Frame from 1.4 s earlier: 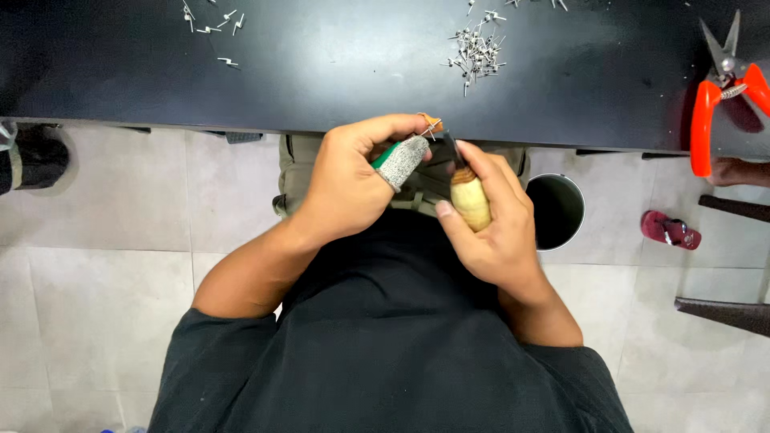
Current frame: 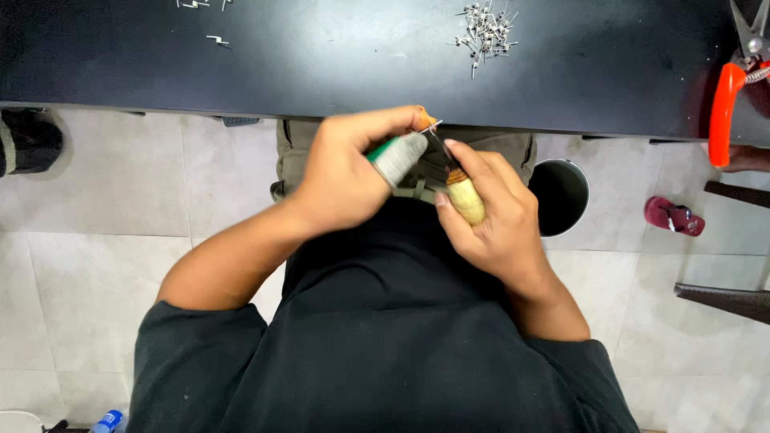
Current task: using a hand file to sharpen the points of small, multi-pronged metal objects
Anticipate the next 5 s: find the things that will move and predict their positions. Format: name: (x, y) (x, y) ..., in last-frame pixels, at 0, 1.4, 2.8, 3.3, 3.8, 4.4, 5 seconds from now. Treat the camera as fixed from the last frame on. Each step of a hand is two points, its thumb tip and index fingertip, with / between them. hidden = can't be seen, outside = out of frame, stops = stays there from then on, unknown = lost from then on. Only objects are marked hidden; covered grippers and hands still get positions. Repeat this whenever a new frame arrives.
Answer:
hand file with pale wooden handle: (460, 186) (466, 187) hidden (525, 246) (579, 161) (646, 55) outside
green-handled pin tool: (383, 150) hidden hidden hidden hidden hidden (215, 44)
small yellow and black pliers: hidden hidden (510, 199) (492, 226) (495, 219) hidden hidden
small pronged metal piece: (432, 126) (433, 126) hidden (419, 251) (423, 251) hidden hidden
left hand: (418, 143)/(433, 125) (407, 136)/(430, 132) (416, 229)/(423, 219) (408, 243)/(406, 254) (409, 237)/(410, 248) (357, 179)/(350, 136) (244, 3)/outside
right hand: (442, 190)/(448, 144) (442, 194)/(450, 144) (489, 197)/(481, 198) (485, 212)/(457, 221) (476, 221)/(465, 211) (597, 50)/(630, 2) outside

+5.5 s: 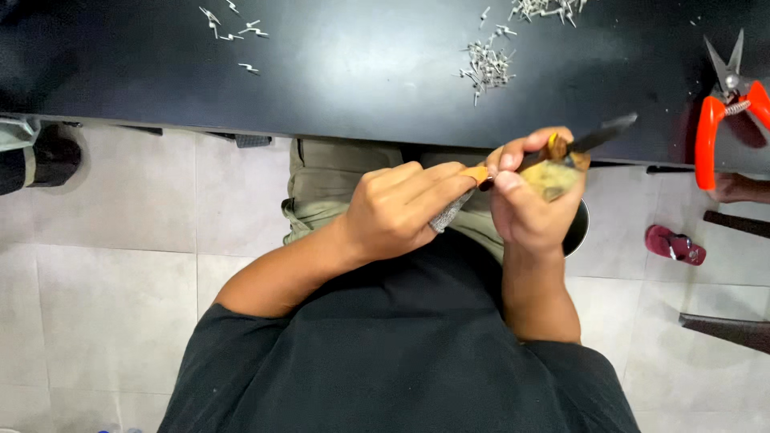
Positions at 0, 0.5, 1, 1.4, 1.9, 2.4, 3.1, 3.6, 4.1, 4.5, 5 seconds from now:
hand file with pale wooden handle: (565, 166) (517, 187) (470, 204) (469, 205) (470, 205) (469, 204) (472, 207) (473, 211) (468, 211) stops
green-handled pin tool: (304, 107) (358, 139) (407, 168) stops
left hand: (444, 188)/(475, 179) (451, 171)/(477, 155) (446, 165)/(457, 149) (445, 170)/(455, 150) (447, 167)/(456, 148) (435, 154)/(446, 140) (432, 154)/(453, 146) (438, 166)/(452, 148) (441, 168)/(454, 155) (438, 167)/(446, 153) (431, 171)/(445, 158)
right hand: (499, 173)/(534, 146) (473, 194)/(525, 135) (445, 208)/(460, 162) (449, 206)/(466, 164) (446, 209)/(461, 165) (450, 206)/(460, 162) (454, 209)/(464, 167) (450, 216)/(461, 171) stops

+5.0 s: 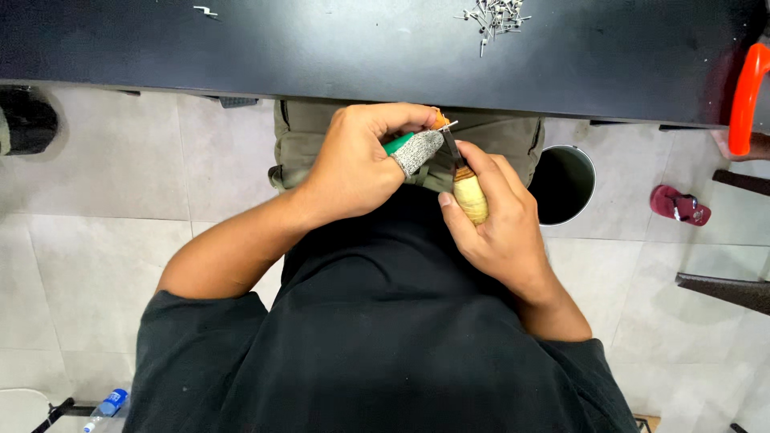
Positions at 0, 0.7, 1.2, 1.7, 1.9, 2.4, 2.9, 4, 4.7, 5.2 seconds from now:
hand file with pale wooden handle: (466, 186) (473, 188) (459, 186) (476, 207) (484, 218) (511, 254) (638, 75) (520, 54) outside outside
green-handled pin tool: (398, 143) (403, 151) hidden hidden hidden hidden hidden (292, 41) (323, 62) (359, 88)
small yellow and black pliers: hidden hidden hidden (512, 209) (496, 224) (482, 231) hidden hidden hidden hidden
small pronged metal piece: (446, 126) (440, 129) (428, 179) (412, 238) (401, 253) (402, 249) hidden hidden hidden hidden
left hand: (427, 140)/(442, 124) (415, 140)/(433, 124) (419, 132)/(423, 120) (406, 235)/(394, 234) (396, 250)/(386, 260) (398, 247)/(384, 254) (233, 6)/outside (335, 15)/outside (366, 42)/outside (396, 74)/(393, 36)
right hand: (444, 193)/(456, 144) (452, 193)/(460, 143) (454, 186)/(454, 142) (491, 204)/(480, 205) (487, 212)/(462, 219) (467, 222)/(446, 222) (555, 84)/outside (530, 69)/(513, 46) outside (563, 15)/outside

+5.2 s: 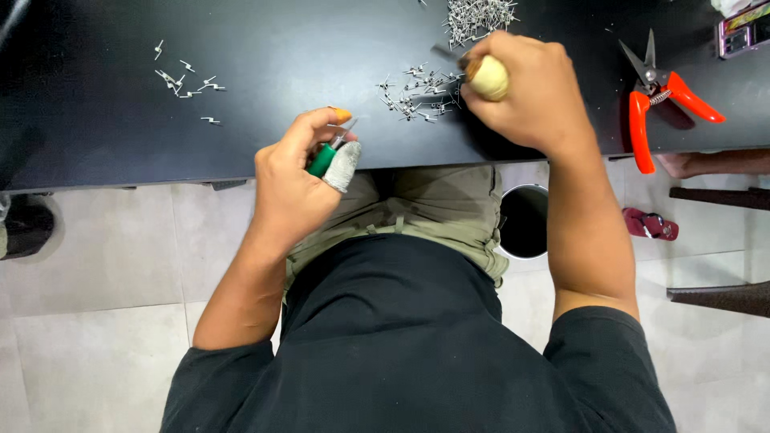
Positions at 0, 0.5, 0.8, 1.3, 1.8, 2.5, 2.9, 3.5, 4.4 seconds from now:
hand file with pale wooden handle: (480, 72) (528, 151) (495, 187) (439, 221) (433, 216) stops
green-handled pin tool: (324, 160) (338, 173) (346, 180) (360, 193) (363, 192) (359, 191) (357, 190) (362, 193) hidden
small yellow and black pliers: hidden (515, 130) (482, 172) hidden hidden hidden hidden hidden hidden
left hand: (352, 146)/(345, 120) (408, 187)/(433, 179) (399, 198)/(434, 187) (394, 182)/(398, 163) (394, 180)/(399, 164) (373, 181)/(394, 165) (385, 185)/(397, 168) (388, 188)/(396, 173) (368, 189)/(385, 180)
right hand: (473, 90)/(472, 67) (470, 162)/(502, 128) (441, 190)/(468, 169) (408, 229)/(420, 182) (411, 220)/(416, 178) (411, 223)/(412, 184) (409, 225)/(411, 184) (407, 228)/(411, 186) (411, 231)/(410, 189)

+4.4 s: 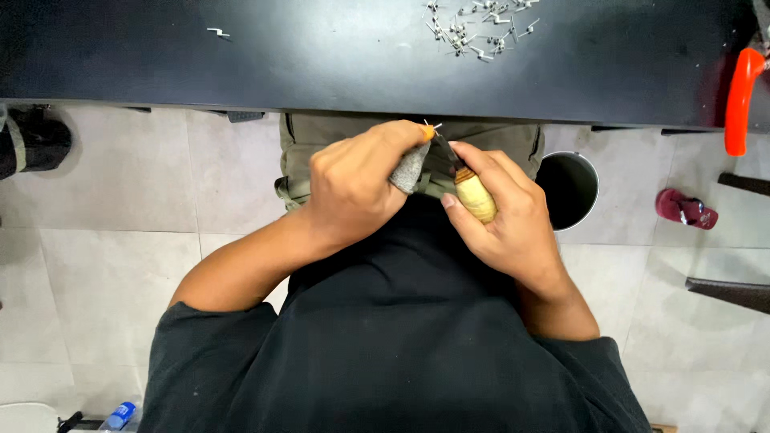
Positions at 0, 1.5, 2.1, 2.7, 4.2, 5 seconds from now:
hand file with pale wooden handle: (469, 186) (520, 242) (572, 154) (559, 21) (548, 173) (479, 176)
green-handled pin tool: hidden hidden hidden (179, 24) (432, 176) (398, 135)
small yellow and black pliers: hidden (489, 212) hidden hidden (541, 153) hidden
small pronged metal piece: (433, 126) (413, 244) hidden hidden hidden hidden
small pronged metal piece: hidden hidden hidden hidden (481, 167) (446, 105)
left hand: (405, 142)/(428, 132) (405, 238)/(395, 241) (360, 210)/(364, 169) outside (465, 180)/(484, 150) (446, 131)/(456, 106)
right hand: (446, 195)/(452, 147) (477, 197)/(452, 209) (530, 149)/(530, 141) (547, 39)/(549, 12) (481, 164)/(522, 149) (450, 182)/(470, 124)

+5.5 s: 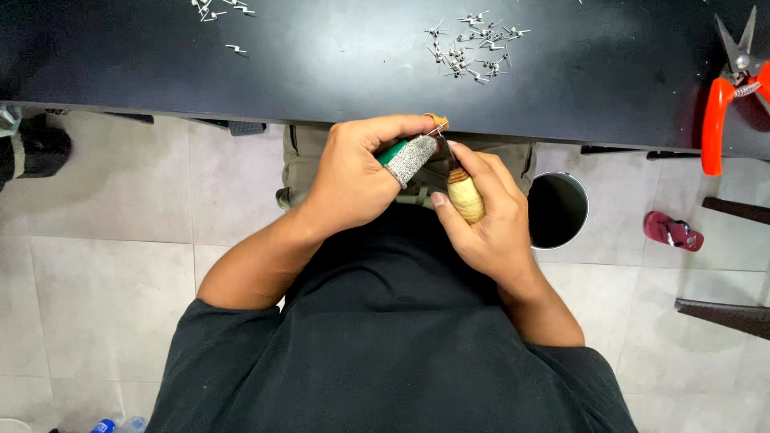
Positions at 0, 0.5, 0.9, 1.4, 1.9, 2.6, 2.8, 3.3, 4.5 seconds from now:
hand file with pale wooden handle: (461, 186) (462, 191) (458, 188) (456, 191) (457, 194) (576, 17) (545, 16) (610, 79) (471, 184)
green-handled pin tool: (392, 152) (386, 152) (384, 147) (381, 141) (390, 152) (192, 42) (196, 36) hidden (398, 143)
small pronged metal piece: (438, 129) (436, 128) (430, 131) (426, 122) (435, 138) outside outside hidden hidden
left hand: (430, 144)/(441, 123) (416, 137)/(439, 124) (417, 144)/(435, 130) (415, 139)/(430, 118) (418, 149)/(434, 131) (201, 46)/outside (210, 40)/outside (450, 129)/(467, 120) (441, 140)/(453, 115)
right hand: (437, 192)/(451, 144) (442, 190)/(452, 146) (440, 189)/(447, 145) (435, 198)/(442, 150) (435, 203)/(446, 155) (553, 40)/(563, 1) (540, 36)/(539, 6) (537, 96)/(572, 60) (443, 189)/(462, 140)

